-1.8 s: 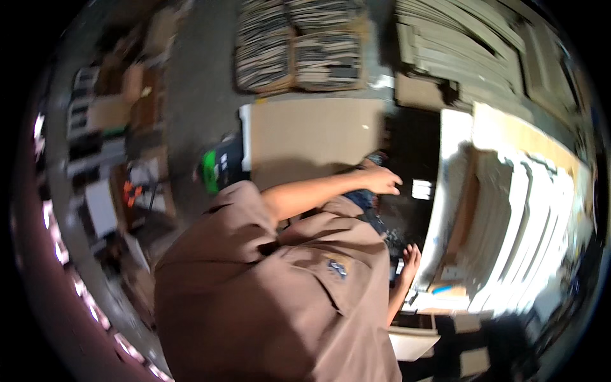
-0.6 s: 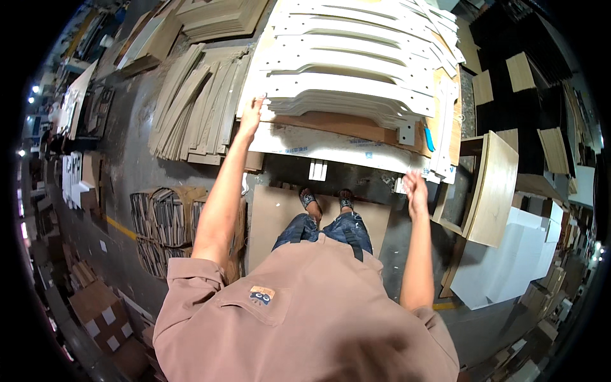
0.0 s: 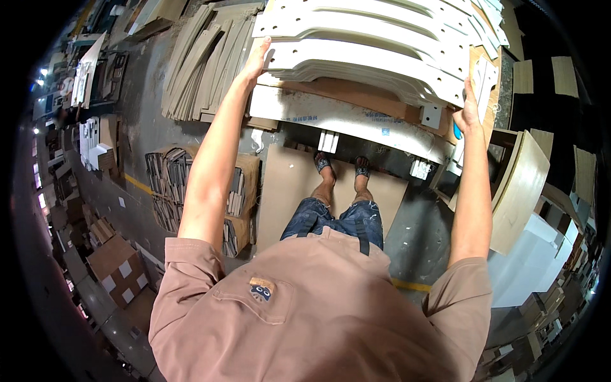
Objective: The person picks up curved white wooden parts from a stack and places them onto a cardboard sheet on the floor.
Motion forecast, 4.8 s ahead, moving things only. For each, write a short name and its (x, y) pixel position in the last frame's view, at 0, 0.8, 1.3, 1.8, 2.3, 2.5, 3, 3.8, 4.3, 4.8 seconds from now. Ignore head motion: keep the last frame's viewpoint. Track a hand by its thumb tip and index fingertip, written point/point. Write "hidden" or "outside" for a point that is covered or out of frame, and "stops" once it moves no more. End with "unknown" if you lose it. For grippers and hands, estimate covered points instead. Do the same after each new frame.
bunch of curved white wooden parts: (368, 57) (362, 58) (369, 72) (350, 158) (314, 237) (307, 256) (287, 296) (285, 271) (295, 248) (295, 245)
left hand: (271, 38)/(269, 46) (264, 45)/(261, 49) (266, 63)/(270, 64) (266, 180)/(270, 176) (285, 278)/(285, 271) (295, 296)/(295, 289) (302, 325)/(301, 320) (314, 296)/(317, 292) (318, 267)/(319, 264) (320, 260)/(321, 259)
right hand: (469, 78)/(454, 74) (444, 76)/(434, 76) (453, 91)/(442, 89) (436, 142)/(431, 140) (365, 168)/(363, 169) (331, 187)/(333, 186) (262, 253)/(268, 250) (250, 243)/(255, 234) (265, 223)/(262, 222) (268, 227)/(266, 223)

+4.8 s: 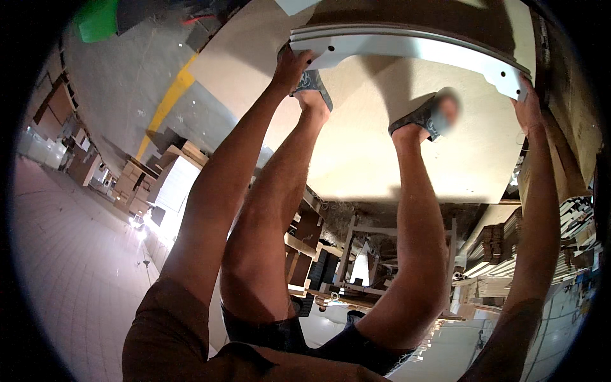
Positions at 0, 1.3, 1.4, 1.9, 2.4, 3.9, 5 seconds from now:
bunch of curved white wooden parts: (415, 45) (430, 47) (424, 45) (435, 47) (445, 44) (561, 78) (561, 78)
smaller bunch of curved white wooden parts: hidden hidden hidden hidden hidden (477, 72) (430, 17)
left hand: (312, 56)/(308, 45) (395, 61)/(392, 14) (392, 51)/(395, 18) (392, 52)/(399, 25) (399, 56)/(398, 26) (431, 88)/outside (360, 60)/(340, 22)
right hand: (514, 78)/(516, 70) (443, 70)/(435, 76) (433, 61)/(424, 71) (446, 67)/(433, 73) (457, 55)/(439, 50) (493, 48)/(469, 25) (492, 37)/(514, 60)

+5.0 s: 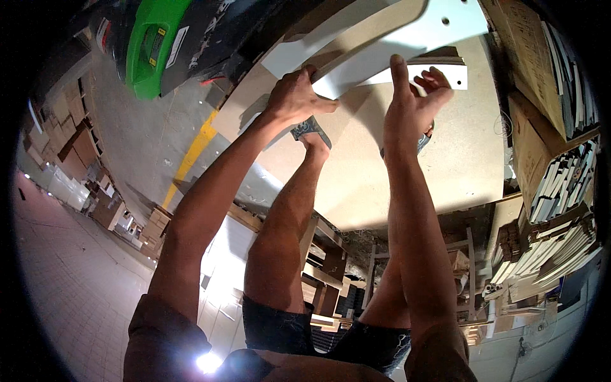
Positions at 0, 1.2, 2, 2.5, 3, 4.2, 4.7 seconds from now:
bunch of curved white wooden parts: (418, 73) (418, 73) (418, 73) (418, 73) (418, 73) (418, 73) (381, 78)
smaller bunch of curved white wooden parts: (372, 59) (340, 23) (342, 19) (352, 22) (353, 20) (347, 26) (337, 30)
left hand: (331, 106)/(316, 81) (328, 55)/(312, 22) (338, 47)/(320, 15) unknown
right hand: (389, 64)/(428, 67) outside/(389, 10) (348, 14)/(359, 20) outside outside (307, 61)/(315, 66) (401, 72)/(404, 77)

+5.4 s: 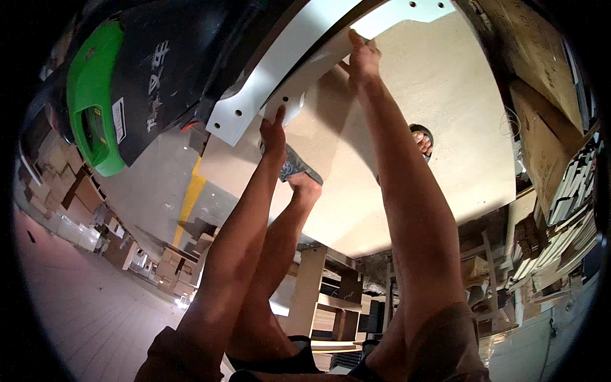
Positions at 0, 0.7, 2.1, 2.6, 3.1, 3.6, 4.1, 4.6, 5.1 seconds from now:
left hand: (281, 107)/(276, 108) (286, 101)/(277, 102) (276, 219)/(252, 200) (246, 292)/(236, 270) (318, 364)/(312, 327) (458, 365)/(461, 347) (490, 358)/(499, 343) (484, 355)/(488, 345) (481, 357)/(485, 347)
right hand: (350, 32)/(355, 32) outside (447, 169)/(457, 158) (432, 318)/(434, 305) (372, 352)/(372, 342) (393, 355)/(393, 351) (413, 360)/(414, 352) stops

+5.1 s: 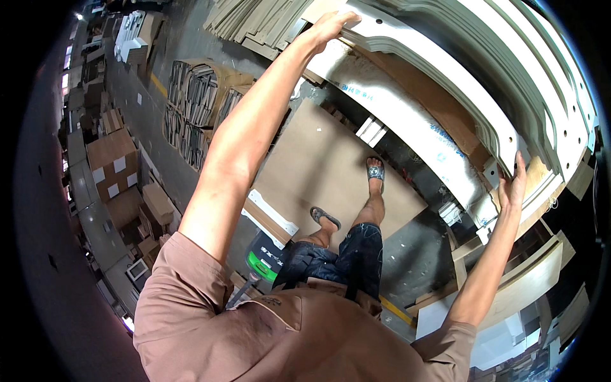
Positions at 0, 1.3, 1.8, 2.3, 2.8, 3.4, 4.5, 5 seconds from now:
bunch of curved white wooden parts: (449, 69) (280, 243) (278, 221) (281, 203) (278, 203) (278, 199) (283, 213) (285, 217)
left hand: (360, 19)/(359, 22) (266, 299)/(271, 292) (285, 269)/(290, 267) (290, 237)/(294, 237) (287, 236)/(292, 239) (302, 254)/(304, 251) (249, 223)/(256, 220) (251, 220)/(259, 215)
right hand: (520, 154)/(513, 149) (228, 214)/(239, 197) (229, 206)/(233, 197) (241, 191)/(244, 187) (242, 191)/(244, 186) (236, 183)/(247, 179) (259, 211)/(262, 214) (254, 203)/(257, 205)

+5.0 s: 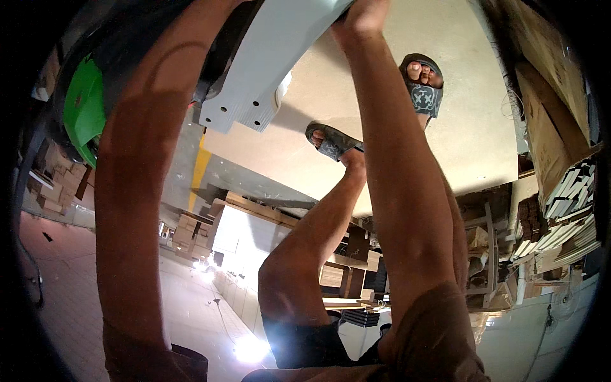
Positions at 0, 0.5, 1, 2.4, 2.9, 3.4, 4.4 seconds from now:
left hand: outside outside outside outside outside outside (315, 13)/outside
right hand: outside outside (366, 0)/outside outside outside outside outside

